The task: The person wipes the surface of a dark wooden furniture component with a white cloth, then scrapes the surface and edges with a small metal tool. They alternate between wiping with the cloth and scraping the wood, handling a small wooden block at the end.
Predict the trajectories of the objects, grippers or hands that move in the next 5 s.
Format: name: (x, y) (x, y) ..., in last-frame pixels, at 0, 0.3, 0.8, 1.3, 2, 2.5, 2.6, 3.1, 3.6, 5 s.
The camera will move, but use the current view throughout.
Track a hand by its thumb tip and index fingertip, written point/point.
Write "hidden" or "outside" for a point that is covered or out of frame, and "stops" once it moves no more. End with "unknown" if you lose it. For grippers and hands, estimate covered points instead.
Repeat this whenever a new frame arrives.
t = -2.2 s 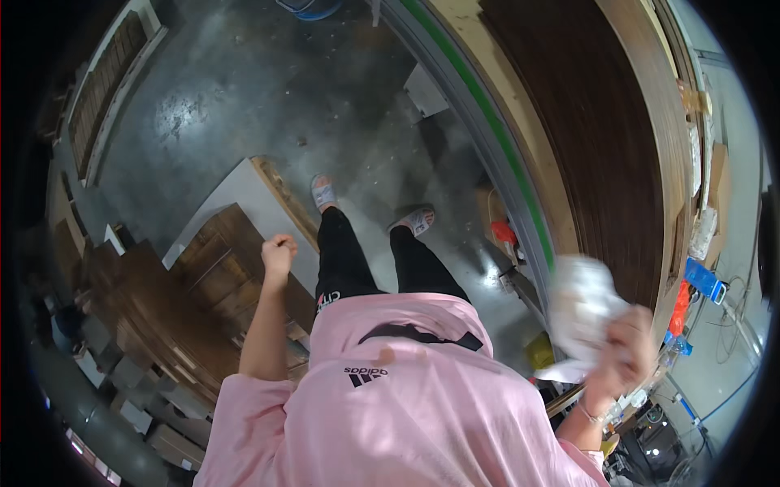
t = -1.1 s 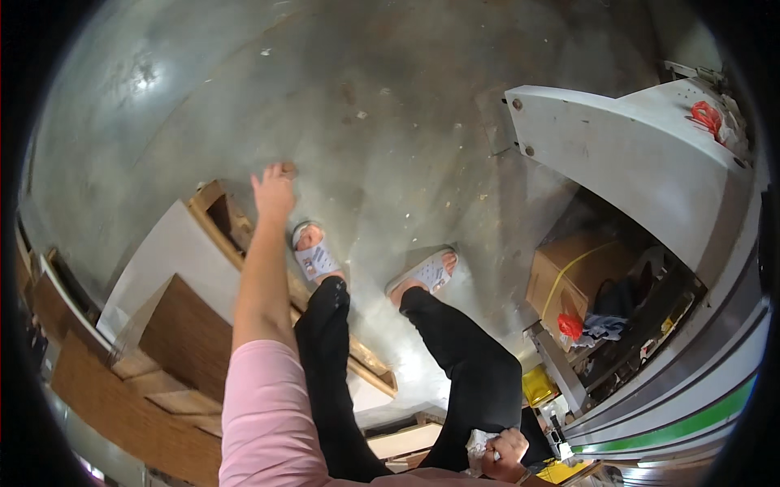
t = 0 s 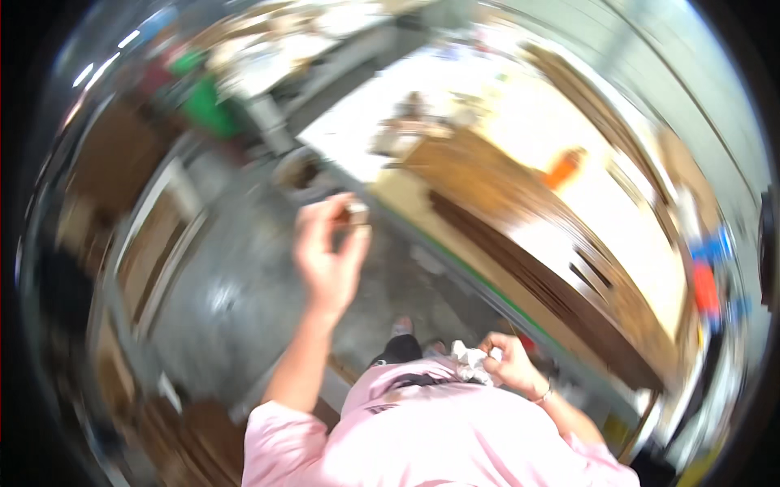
white cloth: (470, 362) (651, 317) (618, 303) (613, 288) (632, 309) (665, 367) (660, 353) (668, 357) (674, 379) (673, 387)
small wooden block: (355, 213) (545, 176) (560, 200) (542, 181) (541, 179) (536, 176) (537, 175) (527, 170) (524, 167) (545, 180)
left hand: (366, 231)/(354, 206) (534, 192)/(549, 166) (550, 206)/(563, 191) (543, 192)/(553, 175) (547, 190)/(555, 178) (541, 188)/(551, 174) (541, 188)/(551, 175) (531, 184)/(540, 170) (533, 182)/(540, 169) (541, 185)/(549, 170)
right hand: (489, 366)/(487, 359) (657, 324)/(660, 307) (612, 303)/(621, 304) (619, 292)/(627, 287) (617, 334)/(634, 303) (675, 354)/(679, 353) (670, 342)/(675, 338) (676, 354)/(682, 347) (683, 374)/(681, 373) (661, 367)/(663, 364)

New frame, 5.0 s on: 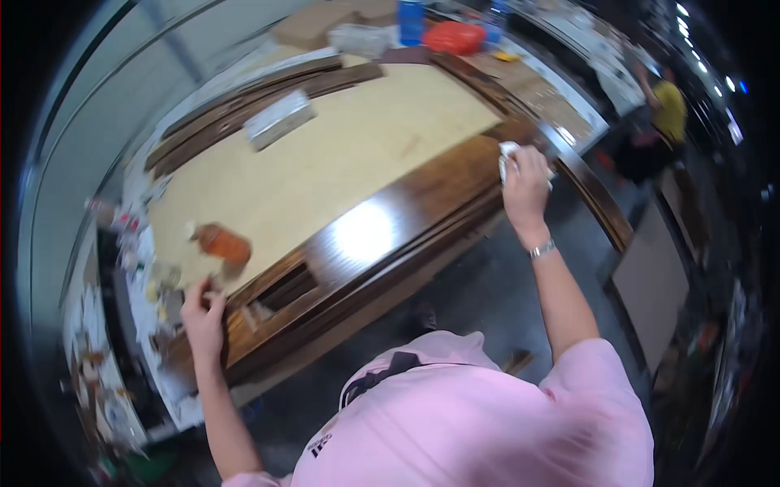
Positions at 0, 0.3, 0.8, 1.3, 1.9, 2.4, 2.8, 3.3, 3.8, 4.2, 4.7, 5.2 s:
white cloth: (511, 162) (349, 287) (329, 319) (202, 375) (278, 291) (198, 359) (193, 374) (174, 380) (193, 344) (194, 340) (255, 317) (425, 191)
small wooden block: (214, 285) (198, 291) (217, 402) hidden hidden hidden hidden hidden hidden hidden hidden hidden
dark wooden plank with rectangular slot: (360, 241) (360, 241) (330, 264) (200, 358) (286, 300) (284, 301) (285, 305) (287, 304) (284, 304) (297, 298) (296, 294) (308, 273)
left hand: (211, 307)/(201, 288) (206, 303)/(190, 288) (221, 399)/(211, 397) (226, 394)/(178, 361) (264, 304)/(257, 280) (206, 379)/(185, 365) (206, 393)/(184, 382) (190, 388)/(176, 378) (199, 356)/(182, 350) (200, 356)/(186, 344) (236, 352)/(224, 326) (209, 396)/(206, 392)
right hand: (471, 179)/(467, 175) (362, 308)/(346, 304) (333, 318)/(326, 312) (193, 374)/(189, 327) (324, 313)/(286, 256) (328, 311)/(289, 254) (331, 315)/(293, 261) (331, 312)/(295, 258) (330, 309)/(293, 257) (321, 318)/(295, 262) (295, 319)/(260, 302) (436, 189)/(433, 181)

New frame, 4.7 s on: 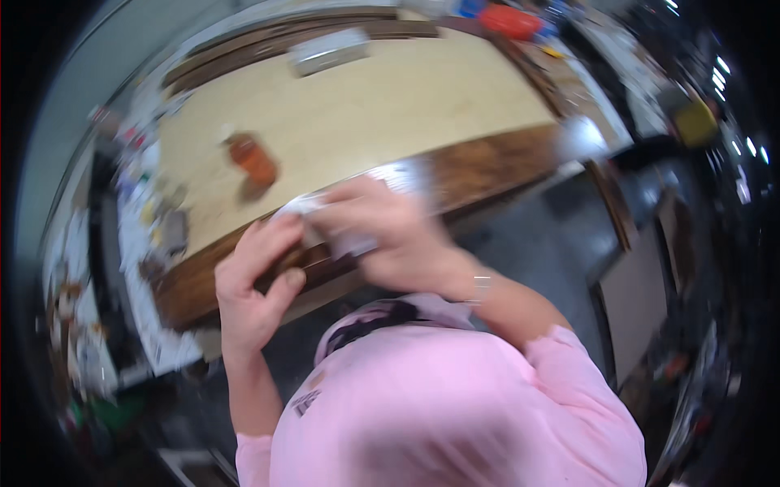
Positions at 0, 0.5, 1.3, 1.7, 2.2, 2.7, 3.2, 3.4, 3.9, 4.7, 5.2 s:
white cloth: (319, 223) (503, 145) (500, 150) (502, 135) (504, 134) (505, 133) (507, 132) (510, 133) (511, 133) (512, 132) (487, 151)
dark wooden plank with rectangular slot: (384, 203) (350, 201) (353, 215) (393, 200) (415, 188) (402, 196) (400, 197) (403, 197) (402, 196) (402, 200) (399, 191)
small flat metal scraper: hidden (196, 326) (161, 317) (399, 187) (409, 166) (423, 172) (416, 165) (420, 167) (421, 171) (425, 178) (332, 155)
left hand: (281, 264)/(270, 231) (195, 327)/(193, 322) (164, 329)/(158, 322) (352, 192)/(370, 179) (385, 179)/(397, 170) (394, 188)/(414, 169) (398, 184)/(408, 170) (399, 187)/(409, 175) (399, 187)/(404, 180) (398, 183)/(405, 172) (329, 150)/(332, 139)
right hand: (366, 234)/(337, 204) (514, 146)/(514, 139) (501, 151)/(510, 146) (506, 131)/(509, 128) (505, 134)/(506, 132) (505, 132)/(509, 131) (506, 131)/(511, 130) (508, 131)/(512, 130) (508, 132)/(513, 131) (509, 130)/(514, 130) (457, 156)/(455, 151)

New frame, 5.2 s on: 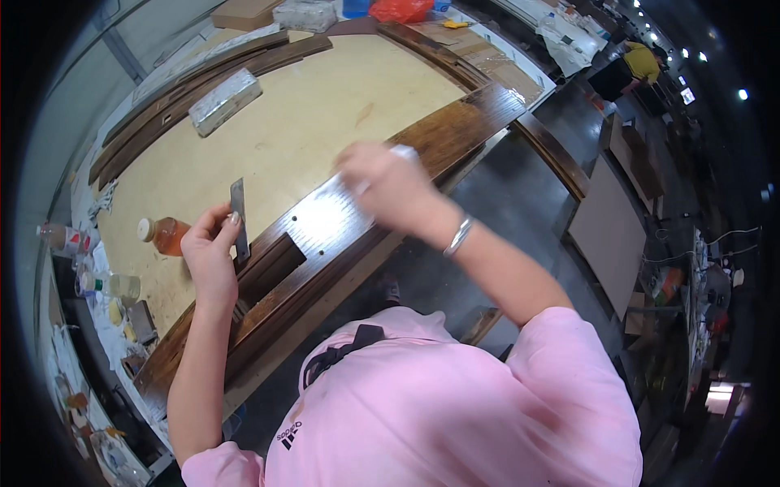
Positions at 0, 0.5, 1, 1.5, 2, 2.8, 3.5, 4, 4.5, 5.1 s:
white cloth: (388, 162) (433, 111) (432, 114) (431, 117) (432, 117) (488, 87) (498, 89) (466, 82) (299, 223) (299, 223)
dark wooden plank with rectangular slot: (311, 234) (328, 224) (355, 205) (351, 209) (355, 208) (370, 192) (315, 234) (296, 251) (276, 270) (277, 268)
small flat metal scraper: (239, 219) (355, 166) (376, 158) (393, 162) (385, 153) (430, 135) (413, 143) (190, 327) (178, 338) (191, 337)
left hand: (234, 216)/(235, 203) (341, 172)/(341, 164) (369, 157)/(368, 155) (378, 165)/(380, 156) (367, 162)/(366, 157) (416, 142)/(420, 137) (398, 168)/(396, 165) (199, 346)/(192, 333) (185, 358)/(177, 342) (189, 364)/(184, 344)
right hand: (357, 177)/(354, 174) (437, 106)/(441, 107) (437, 111)/(440, 112) (433, 117)/(438, 116) (433, 118)/(436, 115) (495, 84)/(493, 82) (502, 87)/(500, 86) (472, 83)/(467, 77) (287, 225)/(281, 222) (289, 225)/(284, 222)

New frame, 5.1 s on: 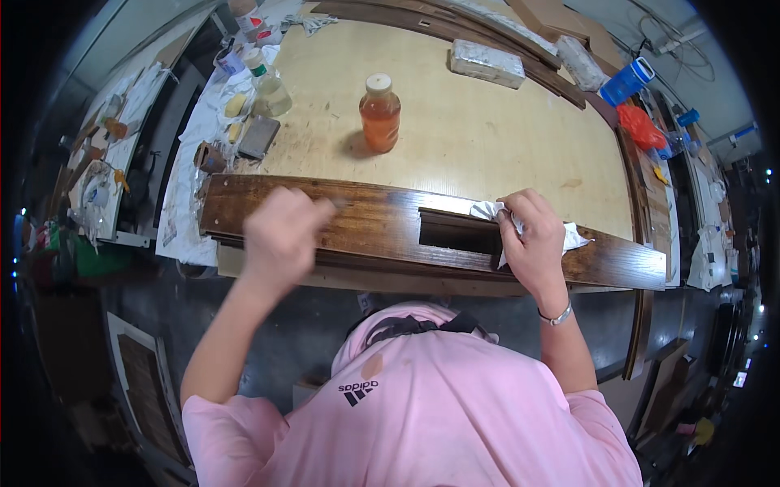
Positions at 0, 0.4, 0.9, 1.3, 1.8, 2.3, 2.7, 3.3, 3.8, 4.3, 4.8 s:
white cloth: (514, 223) (509, 220) (513, 221) (500, 210) (255, 217) (342, 232) (341, 273) (337, 259) (321, 238) (286, 242) (365, 273)
dark wooden plank with rectangular slot: (461, 231) (448, 228) (445, 225) (444, 227) (451, 227) (455, 232) (457, 235) (477, 214) (466, 184) (470, 207) (482, 225)
small flat metal scraper: (338, 205) (291, 193) (223, 175) (195, 159) hidden hidden hidden hidden hidden hidden hidden
left hand: (306, 221)/(325, 203) (290, 210)/(299, 198) (221, 186)/(224, 184) (194, 166)/(199, 152) (275, 209)/(265, 169) (346, 189)/(350, 173) (358, 205)/(366, 186) (356, 186)/(366, 172) (347, 163)/(349, 147) (355, 180)/(356, 171) (378, 200)/(382, 190)
right hand: (505, 215)/(506, 210) (506, 214)/(508, 210) (511, 215)/(514, 212) (496, 204)/(494, 194) (475, 242)/(493, 189) (483, 234)/(491, 197) (517, 268)/(489, 233) outside outside (499, 406)/(494, 400) (337, 416)/(331, 406)

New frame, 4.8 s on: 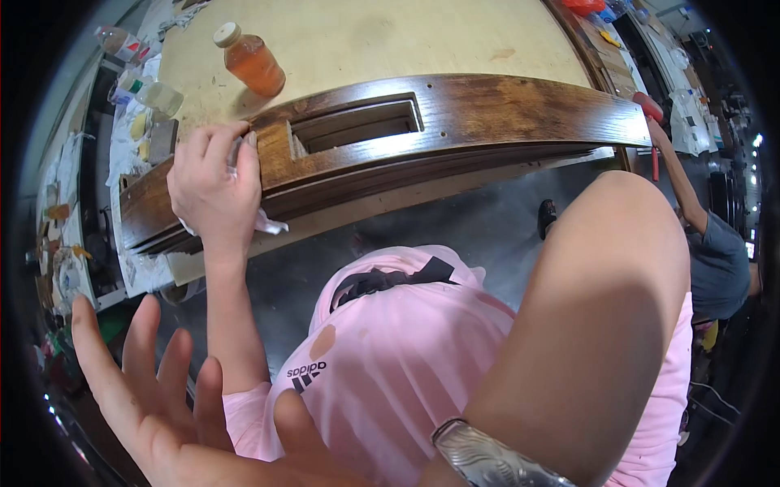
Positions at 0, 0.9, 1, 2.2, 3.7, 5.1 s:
white cloth: (263, 222) (334, 123) (359, 105) hidden hidden (184, 230)
dark wooden plank with rectangular slot: (384, 119) (475, 105) (481, 101) (476, 87) (470, 104) (403, 126)
left hand: (246, 141)/(244, 130) (328, 99)/(328, 84) (355, 97)/(356, 79) (326, 82)/(320, 63) (167, 172)/(156, 160) (168, 186)/(159, 171)
right hand: (239, 394)/(228, 384) (411, 169)/(414, 98) (405, 167)/(406, 99) (384, 148)/(395, 87) (407, 156)/(413, 97) (443, 154)/(442, 93)

